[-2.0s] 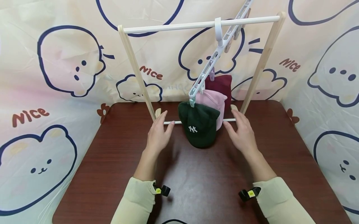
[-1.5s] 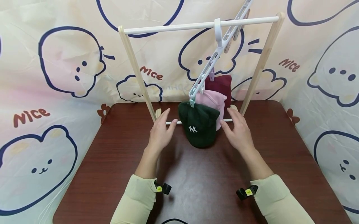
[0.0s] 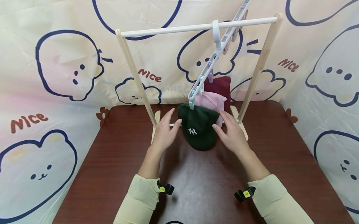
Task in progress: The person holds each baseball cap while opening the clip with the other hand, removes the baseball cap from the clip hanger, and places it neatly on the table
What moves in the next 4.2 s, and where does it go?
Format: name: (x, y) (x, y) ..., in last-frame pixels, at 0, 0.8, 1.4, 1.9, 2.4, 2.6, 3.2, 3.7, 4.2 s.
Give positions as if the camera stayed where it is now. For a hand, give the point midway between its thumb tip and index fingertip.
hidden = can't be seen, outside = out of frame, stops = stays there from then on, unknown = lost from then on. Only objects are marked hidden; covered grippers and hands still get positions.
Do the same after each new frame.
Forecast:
dark green baseball cap: (199, 126) (199, 126) (198, 127) (199, 127) (199, 128) (199, 128) (200, 129) (201, 131) (203, 134)
left hand: (175, 113) (178, 113) (181, 113) (182, 112) (185, 112) (186, 111) (189, 108) (193, 108) (196, 109)

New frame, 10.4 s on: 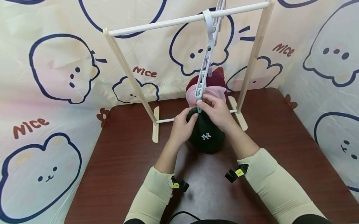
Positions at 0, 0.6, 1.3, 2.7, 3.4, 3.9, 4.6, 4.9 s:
dark green baseball cap: (206, 133) (205, 133) (206, 134) (206, 134) (204, 135) (197, 139) (185, 145) (178, 147)
left hand: (194, 111) (193, 112) (194, 113) (193, 116) (189, 117) (183, 120) (165, 129) (157, 133)

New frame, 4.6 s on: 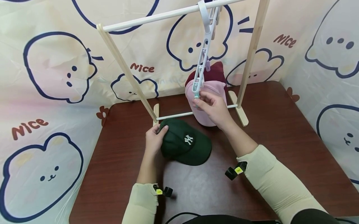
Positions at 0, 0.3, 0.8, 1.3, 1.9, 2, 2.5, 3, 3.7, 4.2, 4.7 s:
dark green baseball cap: (185, 142) (178, 143) (165, 141) (156, 142) (142, 142) (138, 143) (115, 141) (124, 127) (131, 123) (130, 127) (130, 127)
left hand: (164, 126) (156, 130) (143, 130) (131, 134) (116, 135) (112, 137) (89, 147) (110, 134) (118, 129) (104, 137) (115, 116)

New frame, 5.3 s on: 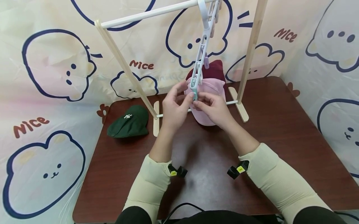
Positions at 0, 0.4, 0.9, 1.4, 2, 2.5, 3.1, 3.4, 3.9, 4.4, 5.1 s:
pink baseball cap: (206, 101) (206, 101) (206, 101) (206, 101) (206, 101) (206, 101) (206, 101) (209, 113) (211, 115) (217, 118) (217, 115)
left hand: (186, 87) (195, 84) (192, 89) (194, 90) (204, 106) (213, 106) (208, 96) (206, 97) (205, 97) (198, 89) (197, 81)
right hand: (190, 99) (193, 99) (206, 80) (198, 82) (200, 82) (199, 83) (199, 84) (195, 83) (192, 81) (193, 81) (190, 76)

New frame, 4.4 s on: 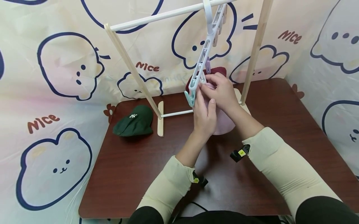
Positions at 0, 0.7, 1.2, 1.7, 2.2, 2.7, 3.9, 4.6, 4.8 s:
pink baseball cap: (219, 114) (219, 113) (221, 112) (223, 113) (222, 114) (209, 113) (197, 105) (198, 108) (200, 107)
left hand: (202, 90) (201, 82) (197, 81) (201, 82) (198, 81) (190, 84) (186, 81) stops
right hand: (197, 82) (194, 77) (196, 76) (196, 76) (195, 77) (186, 74) (180, 69) stops

